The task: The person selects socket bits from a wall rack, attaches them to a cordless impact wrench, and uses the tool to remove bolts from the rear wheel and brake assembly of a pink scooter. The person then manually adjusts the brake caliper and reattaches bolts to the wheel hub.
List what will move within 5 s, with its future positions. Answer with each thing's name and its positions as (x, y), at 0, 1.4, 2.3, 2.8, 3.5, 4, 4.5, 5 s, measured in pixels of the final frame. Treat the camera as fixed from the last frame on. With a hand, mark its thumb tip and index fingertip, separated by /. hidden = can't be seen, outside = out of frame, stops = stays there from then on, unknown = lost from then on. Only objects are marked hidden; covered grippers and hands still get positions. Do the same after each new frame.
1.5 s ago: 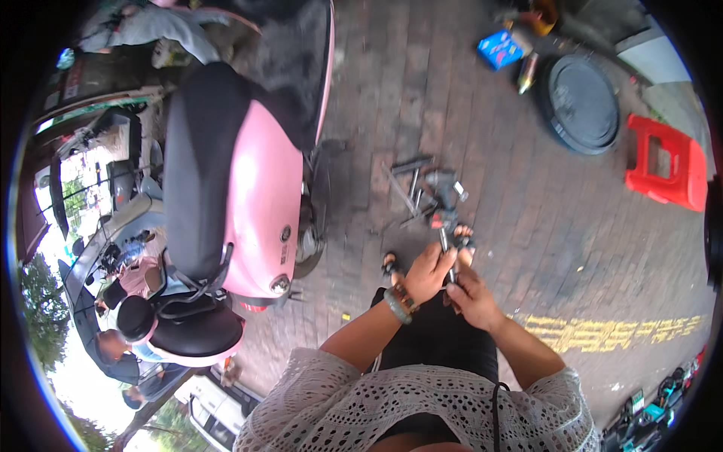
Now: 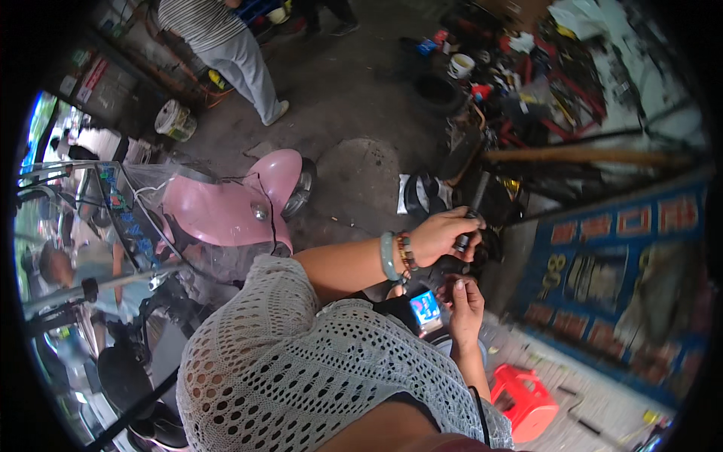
slim long steel socket: (473, 209) outside outside outside outside outside outside outside
left hand: (475, 221)/(482, 227) outside outside outside outside outside outside outside
right hand: (457, 282)/(447, 278) outside outside outside outside outside outside outside

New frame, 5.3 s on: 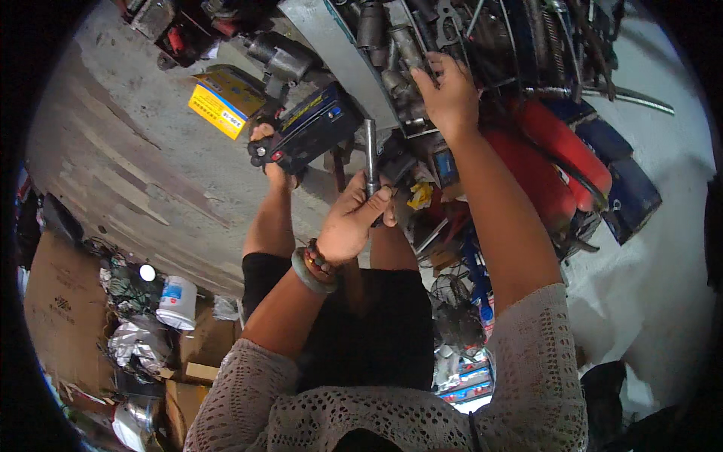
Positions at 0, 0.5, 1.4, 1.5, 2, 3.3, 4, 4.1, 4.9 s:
slim long steel socket: (372, 164) (387, 163) (371, 153) (367, 151) (292, 129) (259, 144) (259, 144) (260, 143) (330, 128)
large dark stepped socket: hidden hidden hidden hidden (362, 119) (319, 177) (319, 179) (319, 178) (368, 124)
left hand: (388, 187)/(390, 186) (398, 189)/(396, 192) (385, 178)/(383, 182) (381, 174)/(380, 179) (324, 144)/(327, 129) (279, 169)/(294, 145) (278, 169)/(305, 150) (279, 170)/(306, 149) (359, 148)/(355, 138)
right hand: (415, 72)/(430, 58) (415, 57)/(434, 46) (400, 45)/(405, 23) (403, 50)/(406, 24) (385, 122)/(398, 91) (340, 208)/(351, 183) (344, 204)/(350, 194) (345, 202)/(351, 194) (386, 149)/(389, 136)

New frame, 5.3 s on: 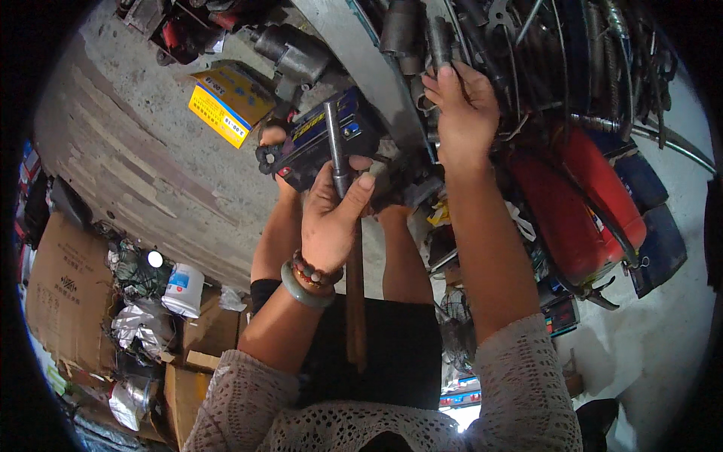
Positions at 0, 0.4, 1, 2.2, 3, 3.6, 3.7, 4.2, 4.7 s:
slim long steel socket: (337, 149) (334, 148) (333, 149) (372, 162) (382, 162) (380, 153) (377, 152) (367, 154) (375, 157)
large worn silver socket: (454, 80) (454, 80) (454, 80) (454, 80) (445, 84) (424, 91) (421, 88) (435, 85) (438, 80)
left hand: (369, 174)/(370, 163) (368, 174)/(366, 163) (364, 176)/(362, 162) (398, 192)/(395, 181) (405, 193)/(402, 183) (405, 183)/(400, 175) (405, 182)/(401, 174) (398, 183)/(395, 174) (404, 190)/(401, 179)
right hand: (442, 69)/(446, 63) (374, 64)/(394, 24) (371, 30)/outside (458, 165)/(464, 161) (431, 124)/(445, 126) (419, 139)/(414, 135) (421, 135)/(416, 130) (449, 120)/(438, 119) (455, 125)/(458, 113)

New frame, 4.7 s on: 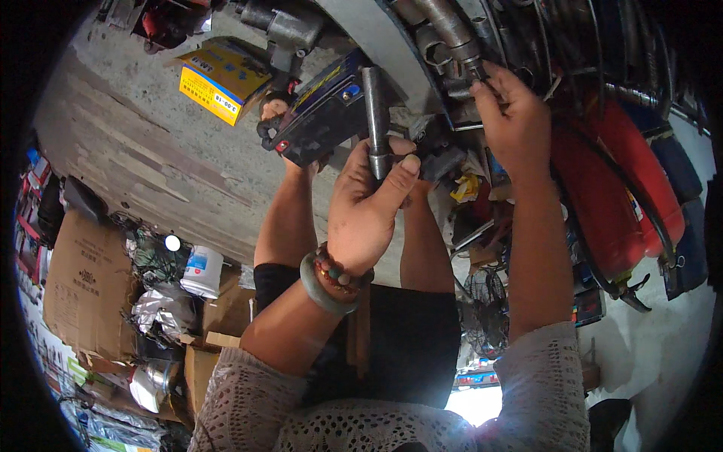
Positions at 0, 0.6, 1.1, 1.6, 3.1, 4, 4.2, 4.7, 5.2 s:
slim long steel socket: (376, 122) (382, 126) (398, 119) (403, 118) (346, 117) (384, 145) (391, 138) (389, 122) (287, 119)
large worn silver socket: (451, 28) (447, 13) stops
thicker long steel socket: hidden hidden hidden hidden (472, 93) (421, 129) (423, 122) (421, 101) (305, 95)
left hand: (414, 162)/(411, 148) (414, 164)/(412, 151) (428, 159)/(422, 147) (433, 158)/(427, 143) (381, 152)/(382, 115) (416, 178)/(418, 154) (424, 180)/(427, 159) (426, 161)/(425, 142) (333, 143)/(331, 120)
right hand: (477, 83)/(480, 70) (524, 45)/(535, 30) (543, 97)/(544, 88) (540, 72)/(557, 62) (535, 32)/outside (453, 88)/(431, 55) (512, 42)/(512, 19) outside (300, 24)/(303, 9)

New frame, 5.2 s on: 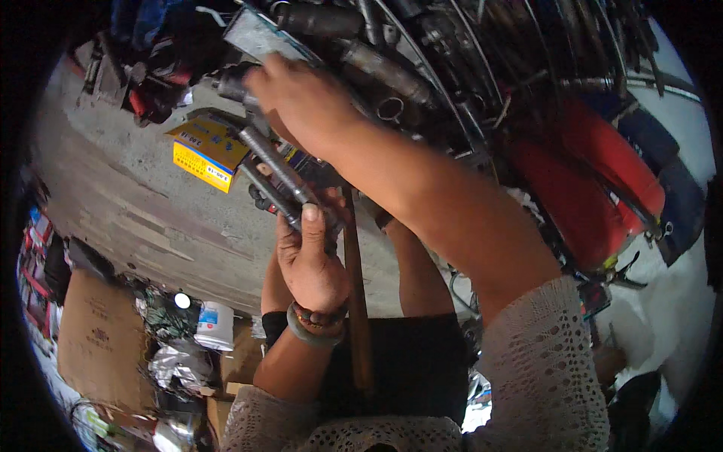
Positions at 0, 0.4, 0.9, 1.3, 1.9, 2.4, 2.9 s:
slim long steel socket: (271, 194) (273, 195) (325, 182) (367, 175) (358, 178) (366, 168) (346, 161)
thicker long steel socket: (282, 172) (291, 178) (348, 162) (392, 155) (385, 161) (394, 150) (377, 145)
left hand: (311, 209)/(307, 189) (310, 213)/(309, 190) (360, 209)/(360, 187) (396, 204)/(395, 185) (388, 202)/(385, 185) (394, 199)/(392, 181) (374, 195)/(370, 174)
right hand: (268, 104)/(268, 88) (300, 115)/(297, 89) (456, 78)/(450, 57) (443, 67)/(436, 46) (446, 63)/(453, 44) outside outside

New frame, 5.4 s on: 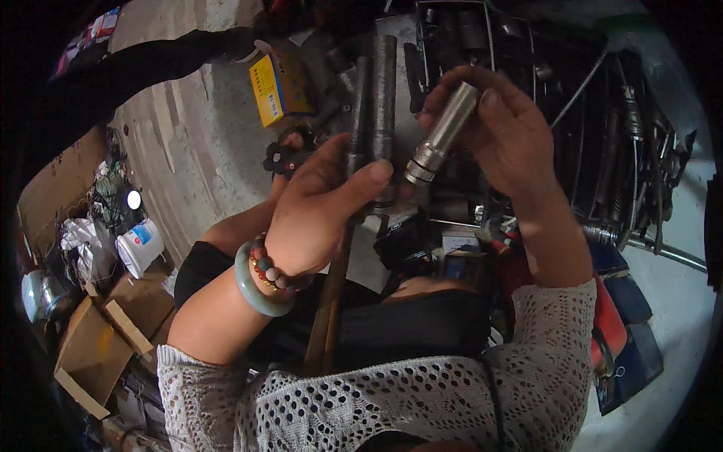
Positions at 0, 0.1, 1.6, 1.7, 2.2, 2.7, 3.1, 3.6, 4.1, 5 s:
slim long steel socket: (359, 119) (357, 121) (348, 108) (350, 107) (352, 101) (337, 103) (331, 107) (341, 114) (383, 109) (299, 240)
thicker long steel socket: (383, 119) (382, 120) (375, 99) (376, 99) (379, 88) (358, 89) (357, 94) (371, 100) (403, 108) hidden
shiny chrome deep socket: (442, 133) (441, 135) (436, 146) (433, 146) (433, 142) (430, 136) (440, 139) (460, 151) (435, 135) (336, 319)
left hand: (381, 163)/(387, 139) (384, 166)/(389, 140) (393, 181)/(379, 129) (393, 179)/(377, 128) (392, 175)/(380, 124) (381, 165)/(369, 117) (382, 177)/(368, 127) (393, 191)/(372, 122) (399, 178)/(385, 144) (313, 306)/(337, 292)
right hand: (494, 90)/(445, 74) (494, 94)/(444, 76) (476, 91)/(416, 41) (471, 91)/(414, 43) (456, 87)/(418, 39) (494, 69)/(403, 13) (474, 69)/(397, 30) (525, 104)/(402, 19) (423, 83)/(408, 47) (540, 264)/(550, 244)

